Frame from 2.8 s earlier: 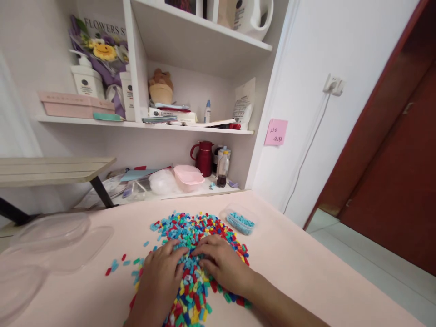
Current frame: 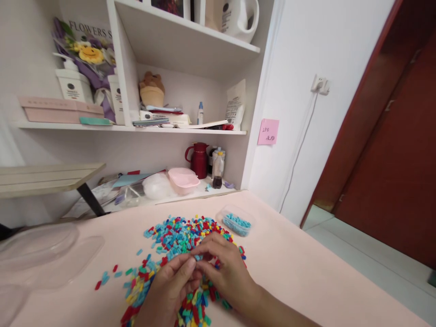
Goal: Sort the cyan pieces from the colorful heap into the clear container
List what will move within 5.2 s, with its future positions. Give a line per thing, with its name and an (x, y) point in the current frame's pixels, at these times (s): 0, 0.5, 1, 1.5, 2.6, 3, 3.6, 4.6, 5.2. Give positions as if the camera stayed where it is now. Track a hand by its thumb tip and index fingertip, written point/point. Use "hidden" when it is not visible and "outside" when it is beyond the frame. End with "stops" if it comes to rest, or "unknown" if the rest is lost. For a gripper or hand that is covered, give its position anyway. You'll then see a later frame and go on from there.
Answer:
small cyan piece: (198, 258) (197, 260) (194, 257) (220, 219) hidden hidden hidden hidden hidden
left hand: (199, 259)/(197, 259) (198, 256)/(194, 260) (195, 255)/(193, 260) (181, 248)/(175, 249) (167, 253)/(164, 254) (173, 252)/(169, 255) (175, 253)/(170, 257) (178, 254)/(176, 257) (181, 253)/(177, 254)
right hand: (198, 264)/(191, 258) (199, 264)/(190, 260) (198, 262)/(191, 258) (225, 227)/(220, 222) (196, 280)/(184, 278) (200, 264)/(197, 269) (198, 273)/(189, 275) (208, 276)/(195, 262) (204, 274)/(190, 269)

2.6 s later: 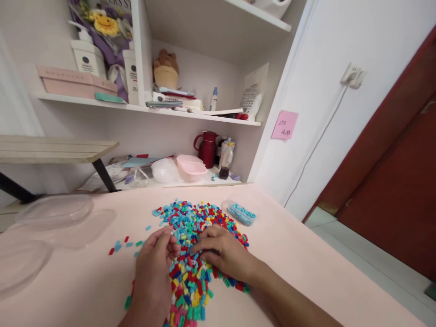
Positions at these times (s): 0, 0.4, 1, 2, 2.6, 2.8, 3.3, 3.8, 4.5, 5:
left hand: (176, 230)/(173, 230) (182, 230)/(178, 232) (184, 231)/(178, 234) (188, 232)/(184, 235) (190, 231)/(184, 232) (190, 231)/(185, 232) (190, 231)/(185, 231) (191, 233)/(188, 233) (192, 233)/(187, 230) (206, 244)/(203, 230)
right hand: (201, 257)/(191, 254) (205, 244)/(203, 248) (203, 252)/(194, 252) (212, 256)/(200, 242) (209, 253)/(195, 247) (209, 253)/(200, 250) (212, 242)/(206, 244) (209, 249)/(197, 249) (207, 233)/(205, 233) (208, 236)/(206, 234)

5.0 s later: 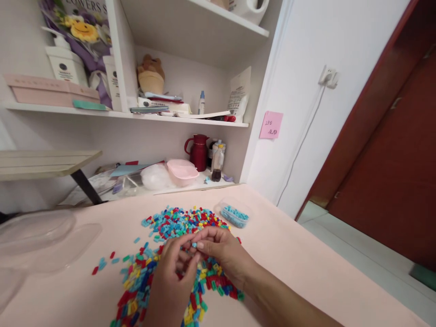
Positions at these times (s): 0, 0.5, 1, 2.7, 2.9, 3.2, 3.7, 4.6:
small cyan piece: (194, 245) (195, 242) (193, 246) (242, 197) hidden hidden hidden hidden
left hand: (196, 253)/(193, 238) (194, 249)/(191, 242) (195, 247)/(193, 252) unknown
right hand: (197, 245)/(195, 243) (197, 241)/(197, 242) (195, 241)/(195, 246) (246, 201)/(243, 200) (246, 202)/(242, 197) (216, 222)/(209, 223) (199, 287)/(189, 276) (201, 238)/(196, 240)

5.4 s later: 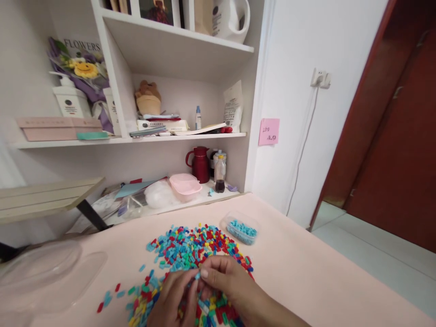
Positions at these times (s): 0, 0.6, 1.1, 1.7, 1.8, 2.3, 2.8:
small cyan piece: (198, 276) (199, 277) (199, 276) (252, 213) (246, 220) hidden hidden
right hand: (200, 271)/(200, 281) (199, 276)/(202, 288) (197, 273)/(205, 281) (254, 212)/(255, 218) (254, 214)/(254, 215) (214, 257)/(205, 258) (214, 279)/(204, 282)

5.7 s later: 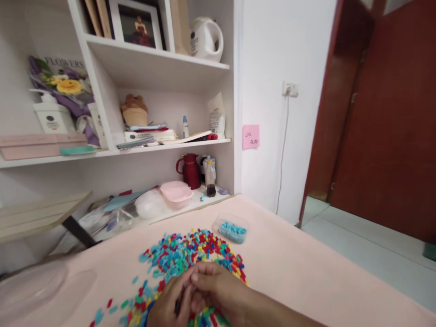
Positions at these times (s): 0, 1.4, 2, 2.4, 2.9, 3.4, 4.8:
small cyan piece: hidden (191, 275) (185, 279) (210, 236) hidden hidden hidden
left hand: (188, 286)/(196, 274) (188, 283)/(193, 265) (185, 279)/(183, 262) (172, 274)/(175, 256) (157, 275)/(167, 273) (159, 276)/(167, 276) (182, 281)/(185, 267)
right hand: (190, 277)/(186, 290) (193, 269)/(196, 277) (192, 278)/(183, 282) (215, 238)/(211, 237) (217, 236)/(213, 236) (205, 289)/(198, 289) (197, 274)/(197, 282)

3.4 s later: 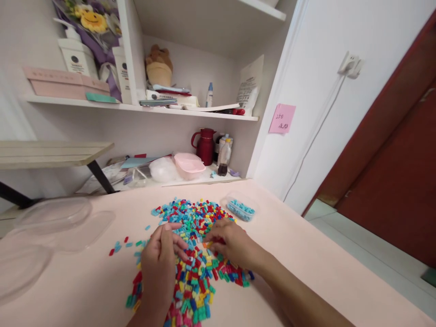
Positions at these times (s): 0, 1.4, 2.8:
left hand: (174, 226)/(179, 228) (191, 235)/(194, 225) (200, 240)/(200, 238)
right hand: (211, 247)/(204, 245) (207, 233)/(206, 239) (205, 240)/(203, 236)

